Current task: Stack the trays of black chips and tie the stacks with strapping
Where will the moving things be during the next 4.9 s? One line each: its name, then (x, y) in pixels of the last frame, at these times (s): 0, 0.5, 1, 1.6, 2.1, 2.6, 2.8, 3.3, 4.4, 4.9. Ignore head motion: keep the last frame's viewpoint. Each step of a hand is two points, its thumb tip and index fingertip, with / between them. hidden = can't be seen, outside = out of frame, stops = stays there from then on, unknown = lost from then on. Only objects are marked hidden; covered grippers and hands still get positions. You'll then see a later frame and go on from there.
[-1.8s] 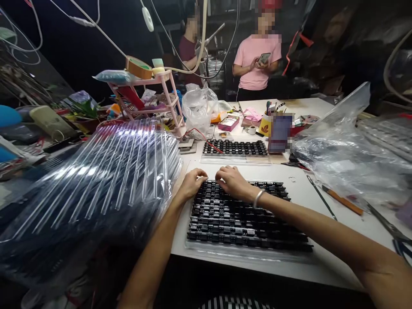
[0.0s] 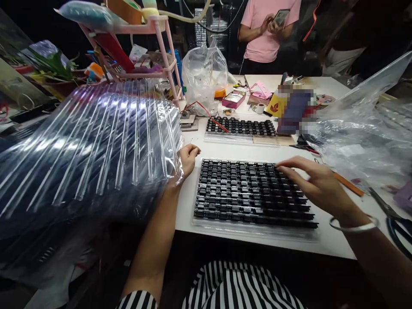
tray of black chips: (250, 194) (250, 194) (250, 194) (250, 189) (257, 192) (260, 197) (260, 197) (260, 197) (273, 240) (273, 189)
clear ribbed plastic tray: (97, 144) (97, 144) (97, 144) (97, 144) (97, 144) (91, 143) (197, 105) (260, 194) (265, 234) (264, 160)
left hand: (198, 149)/(201, 152) (189, 180)/(191, 180) (190, 206)/(191, 200) (201, 197)/(194, 186) (202, 202)/(202, 189) (141, 176)/(157, 151) (192, 189)/(186, 164) (197, 196)/(194, 185) (186, 234)/(202, 213) (191, 181)/(192, 178)

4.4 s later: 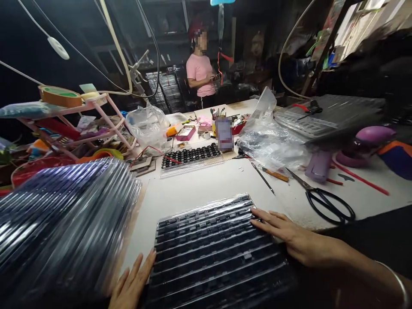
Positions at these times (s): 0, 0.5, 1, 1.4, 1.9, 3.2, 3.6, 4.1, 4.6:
tray of black chips: (216, 256) (194, 209) (204, 223) (206, 219) (205, 220) (201, 217) stops
clear ribbed plastic tray: (216, 252) (192, 183) hidden hidden hidden hidden hidden hidden hidden
clear ribbed plastic tray: hidden (194, 205) (210, 219) (215, 217) (217, 212) (208, 213) (207, 202) (62, 169) outside
left hand: (138, 292)/(150, 258) (123, 231)/(134, 225) (155, 232)/(151, 220) (157, 229)/(156, 215) (151, 236)/(154, 222) (149, 240)/(154, 226) (135, 239)/(136, 225) (31, 251)/(60, 228) (4, 269)/(31, 245)
right hand: (282, 240)/(252, 222) (261, 190)/(256, 189) (243, 200)/(242, 186) (210, 214)/(203, 198) (177, 202)/(180, 202) (239, 196)/(239, 186) (239, 185)/(238, 171) (211, 184)/(210, 186) (202, 189)/(202, 190)

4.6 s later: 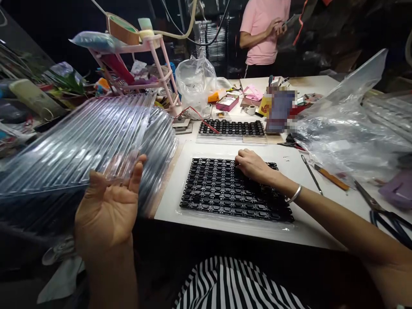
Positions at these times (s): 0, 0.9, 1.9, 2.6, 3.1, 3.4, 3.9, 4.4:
clear ribbed plastic tray: (80, 142) (96, 140) (96, 140) (96, 140) (96, 140) (96, 140) (89, 130) (73, 149)
left hand: (99, 170)/(113, 159) (192, 200)/(194, 200) (198, 156)/(197, 159) (194, 162)/(191, 157) (184, 178)/(180, 167) unknown
right hand: (238, 164)/(237, 165) (220, 194)/(221, 196) (306, 193)/(300, 191) (304, 194)/(298, 189) (296, 197)/(292, 188) (299, 199)/(294, 190) (242, 174)/(239, 177) (203, 164)/(206, 167)

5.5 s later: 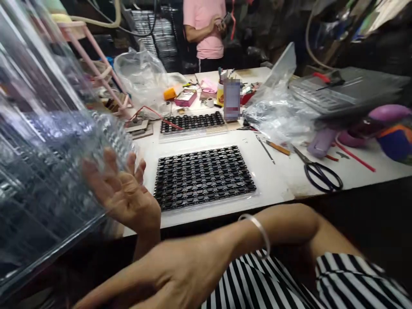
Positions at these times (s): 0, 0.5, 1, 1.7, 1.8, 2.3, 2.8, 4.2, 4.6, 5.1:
tray of black chips: (203, 177) (203, 177) (203, 177) (203, 177) (203, 177) (203, 177) (203, 177) (203, 177) (209, 176) (213, 204)
clear ribbed plastic tray: (45, 146) (139, 58) (209, 140) (206, 177) (206, 176) (206, 176) (209, 176) (207, 177) (207, 175) (213, 203)
left hand: (129, 174)/(88, 156) (190, 177)/(182, 144) (123, 168)/(131, 171) (147, 197)/(150, 191) (152, 186)/(150, 179) (183, 175)/(176, 161) (172, 179)/(166, 166) (152, 196)/(156, 188) (162, 199)/(163, 202) (152, 223)/(162, 203)

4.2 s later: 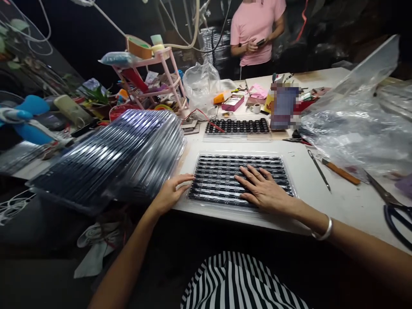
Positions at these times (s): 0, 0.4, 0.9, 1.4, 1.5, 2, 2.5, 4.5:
tray of black chips: (240, 183) (241, 181) (241, 209) (247, 217) (235, 171) (233, 186) (232, 188) (382, 307)
clear ribbed plastic tray: hidden hidden hidden hidden hidden (234, 184) (232, 185) outside
clear ribbed plastic tray: (240, 181) (241, 179) (241, 208) (248, 215) (238, 153) hidden hidden hidden
left hand: (191, 184)/(195, 178) (198, 188)/(198, 191) (187, 205)/(197, 192) (180, 200)/(188, 189) (174, 172)/(179, 166) (197, 166)/(194, 165) (209, 177)/(206, 162) outside/(345, 288)
right hand: (241, 195)/(235, 177) (242, 194)/(236, 178) (312, 218)/(287, 199) (317, 214)/(299, 199) (314, 180)/(303, 176) (270, 174)/(277, 177) (246, 184)/(246, 164) outside

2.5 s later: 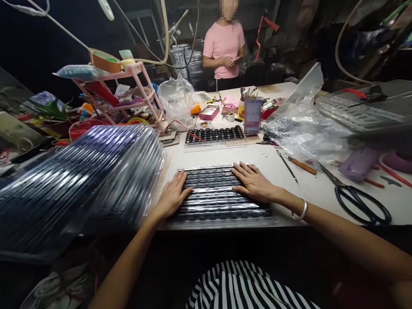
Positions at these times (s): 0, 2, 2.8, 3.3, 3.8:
tray of black chips: (218, 194) (346, 273) (350, 277) (340, 276) (349, 278)
clear ribbed plastic tray: (218, 191) (359, 278) (358, 278) (347, 276) (355, 278)
left hand: (194, 187)/(189, 172) (347, 284)/(324, 267) (329, 268)/(329, 286) unknown
right hand: (230, 188)/(228, 169) outside (410, 263)/outside (408, 265)/(411, 267) (409, 268)/outside

